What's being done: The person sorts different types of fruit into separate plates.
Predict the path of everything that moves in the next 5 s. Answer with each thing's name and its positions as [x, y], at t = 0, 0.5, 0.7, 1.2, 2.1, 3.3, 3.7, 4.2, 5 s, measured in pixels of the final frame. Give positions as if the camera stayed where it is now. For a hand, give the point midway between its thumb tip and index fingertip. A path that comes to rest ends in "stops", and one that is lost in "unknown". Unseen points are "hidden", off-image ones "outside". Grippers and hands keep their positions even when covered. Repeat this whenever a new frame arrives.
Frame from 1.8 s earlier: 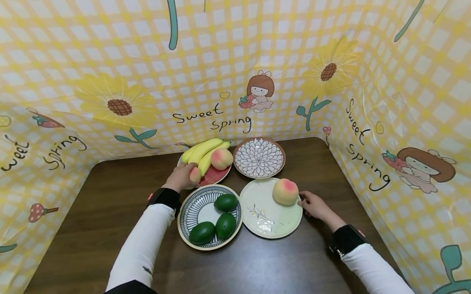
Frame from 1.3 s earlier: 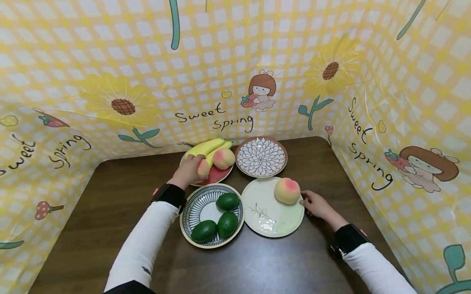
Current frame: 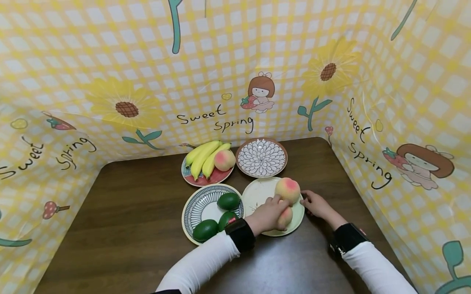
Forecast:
pink and yellow peach: [224, 160] [224, 160] [224, 160] [224, 160] [224, 160] [228, 160] [228, 159] [229, 157] [257, 187]
left hand: [281, 215] [281, 215] [282, 215] [279, 204] [242, 164] [224, 157] [225, 158] [225, 156] [253, 187]

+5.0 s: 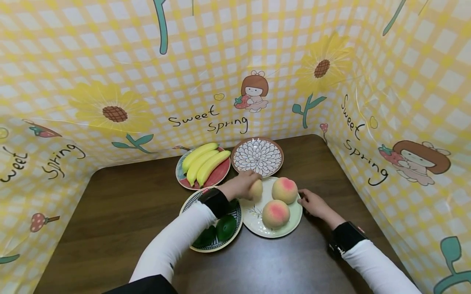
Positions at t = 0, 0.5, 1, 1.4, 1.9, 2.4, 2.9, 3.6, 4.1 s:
pink and yellow peach: [253, 189] [256, 197] [257, 197] [253, 199] stops
yellow banana: [210, 164] [210, 164] [210, 164] [210, 164] [210, 164] [213, 163] [216, 163] [241, 152] [257, 155]
left hand: [249, 188] [253, 197] [255, 196] [242, 178] [200, 162] [203, 167] [206, 172] [236, 157] [251, 162]
right hand: [290, 195] [290, 195] [289, 196] [291, 190] [282, 162] [268, 164] stops

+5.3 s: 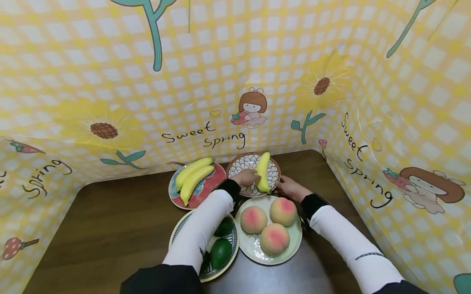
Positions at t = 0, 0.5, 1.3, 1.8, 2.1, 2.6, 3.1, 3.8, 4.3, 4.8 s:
yellow banana: [194, 180] [194, 180] [194, 180] [196, 180] [197, 179] [196, 177] [209, 161] [243, 166] [250, 171] [249, 174]
left hand: [254, 174] [243, 170] [183, 177] [191, 185] [191, 187] [192, 183] [204, 169] [236, 170] [244, 174] [238, 172]

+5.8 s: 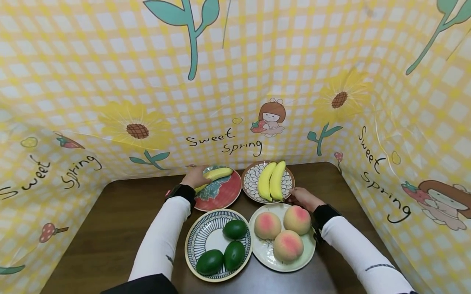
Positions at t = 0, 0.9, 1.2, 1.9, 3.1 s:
yellow banana: [211, 175] [216, 178] [216, 178] [236, 166] [255, 175]
left hand: [203, 172] [205, 182] [204, 182] [230, 173] [248, 175]

